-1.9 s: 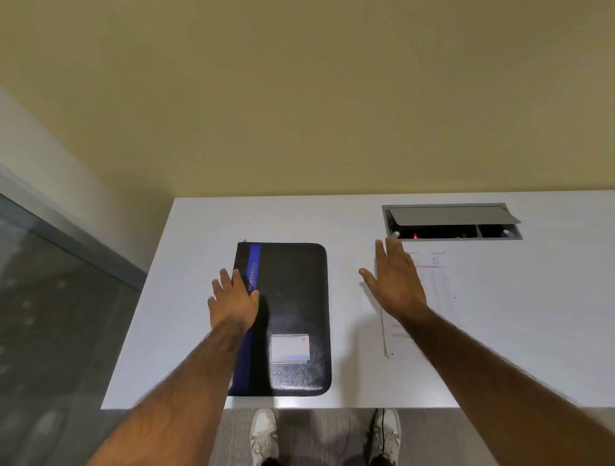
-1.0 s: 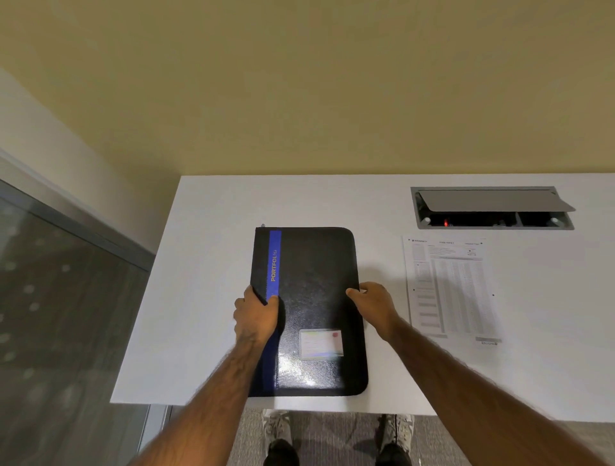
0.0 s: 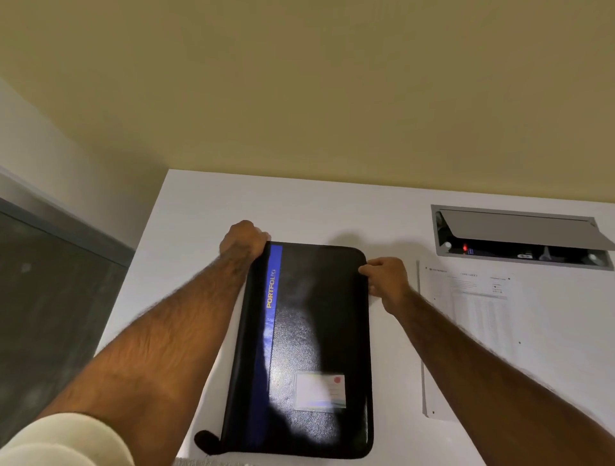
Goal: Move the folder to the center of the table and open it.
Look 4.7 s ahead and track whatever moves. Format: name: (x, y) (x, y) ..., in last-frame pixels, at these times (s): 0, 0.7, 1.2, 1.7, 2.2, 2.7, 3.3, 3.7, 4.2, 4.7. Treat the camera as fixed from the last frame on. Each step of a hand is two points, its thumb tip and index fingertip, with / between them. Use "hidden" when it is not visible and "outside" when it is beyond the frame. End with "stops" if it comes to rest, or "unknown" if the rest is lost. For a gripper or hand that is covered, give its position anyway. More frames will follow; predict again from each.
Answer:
black zippered portfolio folder: (303, 341) (306, 341) (306, 341) (307, 341) (314, 343) (309, 342) (311, 343) (313, 324) stops
left hand: (269, 235)/(257, 238) (274, 246)/(264, 244) (263, 234)/(255, 229) (307, 233)/(299, 227) (366, 241)/(361, 244) (346, 250)/(346, 250) (343, 245)/(350, 243) (339, 225)/(349, 225) (342, 346)/(312, 280) (308, 419)/(273, 354)
right hand: (362, 271)/(362, 272) (364, 269)/(363, 266) (367, 268)/(366, 268) (370, 271)/(367, 270) (371, 276)/(367, 270) (380, 267)/(374, 257) (380, 261)/(375, 269) (383, 299)/(372, 299) (383, 305)/(379, 308) (385, 316)/(379, 325)

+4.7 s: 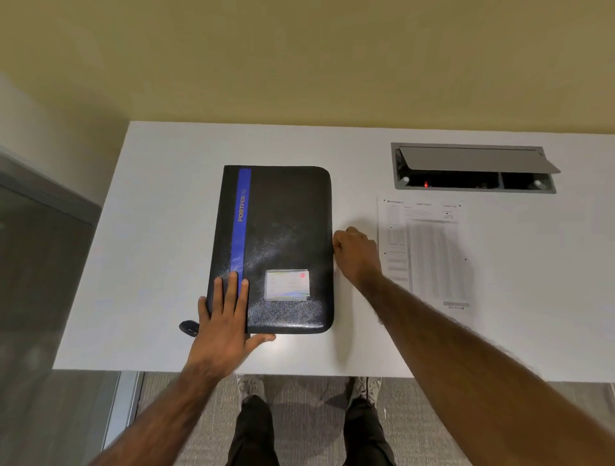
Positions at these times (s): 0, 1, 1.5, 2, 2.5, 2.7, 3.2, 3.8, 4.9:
left hand: (274, 330)/(241, 281) (271, 331)/(241, 283) (303, 336)/(271, 317) (345, 328)/(335, 352) (332, 317)/(337, 340) (327, 322)/(333, 338) (278, 334)/(275, 354) (245, 341)/(211, 335) (201, 354)/(184, 348)
right hand: (343, 242)/(338, 250) (335, 334)/(335, 328) (342, 287)/(339, 286) (322, 285)/(327, 286) (320, 283)/(326, 279) (321, 281)/(328, 278) (322, 278)/(326, 276) (322, 275)/(328, 277) (327, 271)/(332, 272)

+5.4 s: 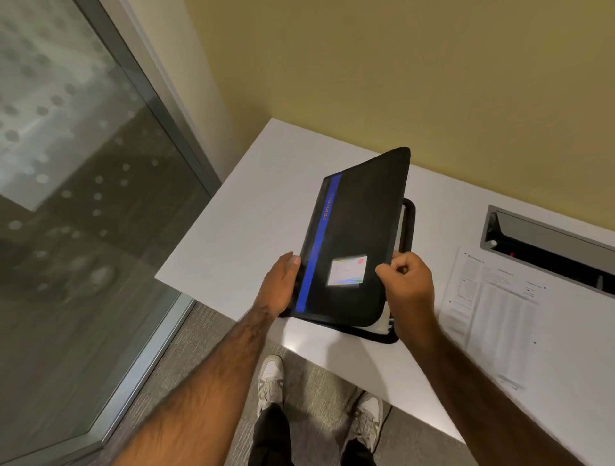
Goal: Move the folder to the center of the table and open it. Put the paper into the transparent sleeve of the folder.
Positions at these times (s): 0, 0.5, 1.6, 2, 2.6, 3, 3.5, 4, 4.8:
black zippered portfolio folder: (354, 245) (314, 239) (292, 253) (290, 251) stops
left hand: (296, 259)/(300, 261) (252, 202)/(281, 227) (200, 211)/(207, 204) (275, 267)/(273, 237) (298, 290)/(297, 256) (295, 293)/(294, 261) (402, 311)/(400, 283) (463, 327)/(453, 292) (459, 327)/(459, 290)
right hand: (381, 268)/(390, 278) (250, 239)/(258, 233) (361, 290)/(368, 289) (350, 287)/(370, 267) (349, 289)/(375, 267) (353, 287)/(375, 267) (507, 328)/(510, 306) (532, 324)/(553, 292) (527, 299)/(550, 282)

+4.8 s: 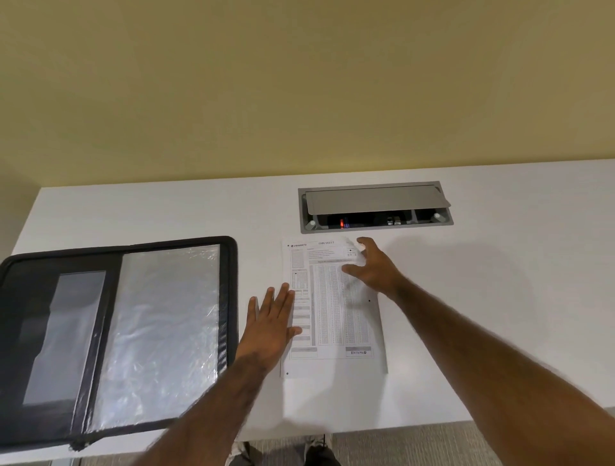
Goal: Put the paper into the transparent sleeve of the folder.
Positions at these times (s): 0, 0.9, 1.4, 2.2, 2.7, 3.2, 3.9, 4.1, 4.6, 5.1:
printed white paper sheets: (332, 304) (324, 269) (320, 283) (321, 285) (322, 281) (256, 251) (190, 212) (187, 210) (159, 170) (148, 156)
left hand: (299, 324)/(287, 288) (292, 270)/(291, 250) (289, 285)/(283, 264) (288, 289)/(286, 273) (292, 284)/(289, 269) (218, 251)/(215, 235) (159, 274)/(144, 245) (160, 279)/(146, 252) (143, 270)/(145, 272) (154, 268)/(152, 268)
right hand: (342, 267)/(359, 240) (360, 288)/(354, 267) (349, 290)/(349, 269) (354, 295)/(352, 275) (355, 297)/(349, 276) (288, 276)/(289, 256) (223, 223)/(222, 216) (218, 219)/(215, 213) (195, 184)/(197, 173) (188, 170)/(191, 156)

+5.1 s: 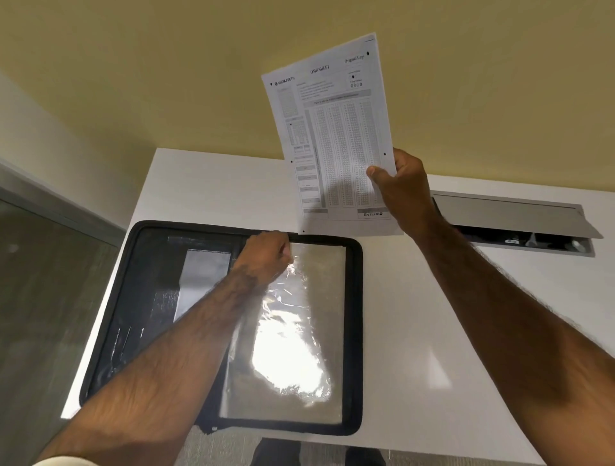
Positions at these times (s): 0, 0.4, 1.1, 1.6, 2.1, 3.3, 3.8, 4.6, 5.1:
printed white paper sheets: (334, 144) (350, 148) (348, 136) (292, 175) (271, 181) (288, 197) (288, 201) (289, 201) (292, 226)
left hand: (285, 257)/(285, 256) (290, 253)/(290, 259) (292, 254)/(294, 255) (292, 258)/(294, 262) (317, 256)/(319, 254) (337, 248)/(335, 241) (339, 249)/(339, 240) (333, 230)/(334, 230) (339, 238)/(339, 235)
right hand: (372, 166)/(371, 150) (387, 171)/(384, 156) (390, 163)/(384, 150) (324, 183)/(318, 177) (299, 188)/(293, 181) (309, 205)/(311, 195) (309, 204)/(313, 197) (315, 216)/(310, 206) (316, 228)/(321, 231)

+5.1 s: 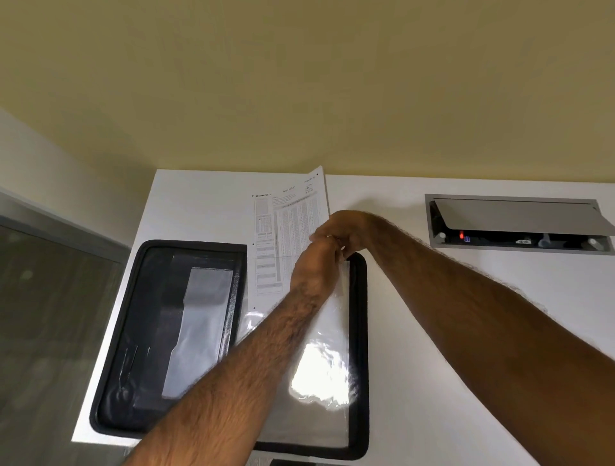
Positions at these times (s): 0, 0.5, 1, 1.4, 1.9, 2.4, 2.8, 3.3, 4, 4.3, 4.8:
black zippered portfolio folder: (234, 341) (234, 341) (234, 341) (234, 341) (239, 338) (244, 338) (243, 341) (243, 338) (247, 342) (247, 342) (244, 332)
printed white paper sheets: (288, 240) (285, 260) (293, 277) (294, 280) (297, 317) (305, 337) stops
left hand: (335, 250)/(336, 247) (333, 247)/(333, 250) (286, 236)/(286, 228) (315, 221)/(304, 216) (314, 244)/(307, 239) (316, 271)/(304, 245) (295, 328)/(264, 303) (298, 335)/(269, 307) (217, 416)/(184, 403) (152, 403)/(125, 401) (118, 392)/(100, 393)
right hand: (313, 241)/(318, 243) (332, 237)/(328, 237) (337, 255)/(335, 257) (341, 263)/(343, 265) (336, 258)/(335, 253) (333, 250)/(328, 249) (344, 253)/(349, 258) (333, 308)/(339, 276) (352, 361)/(356, 322) (330, 368)/(330, 335) (298, 377)/(307, 348)

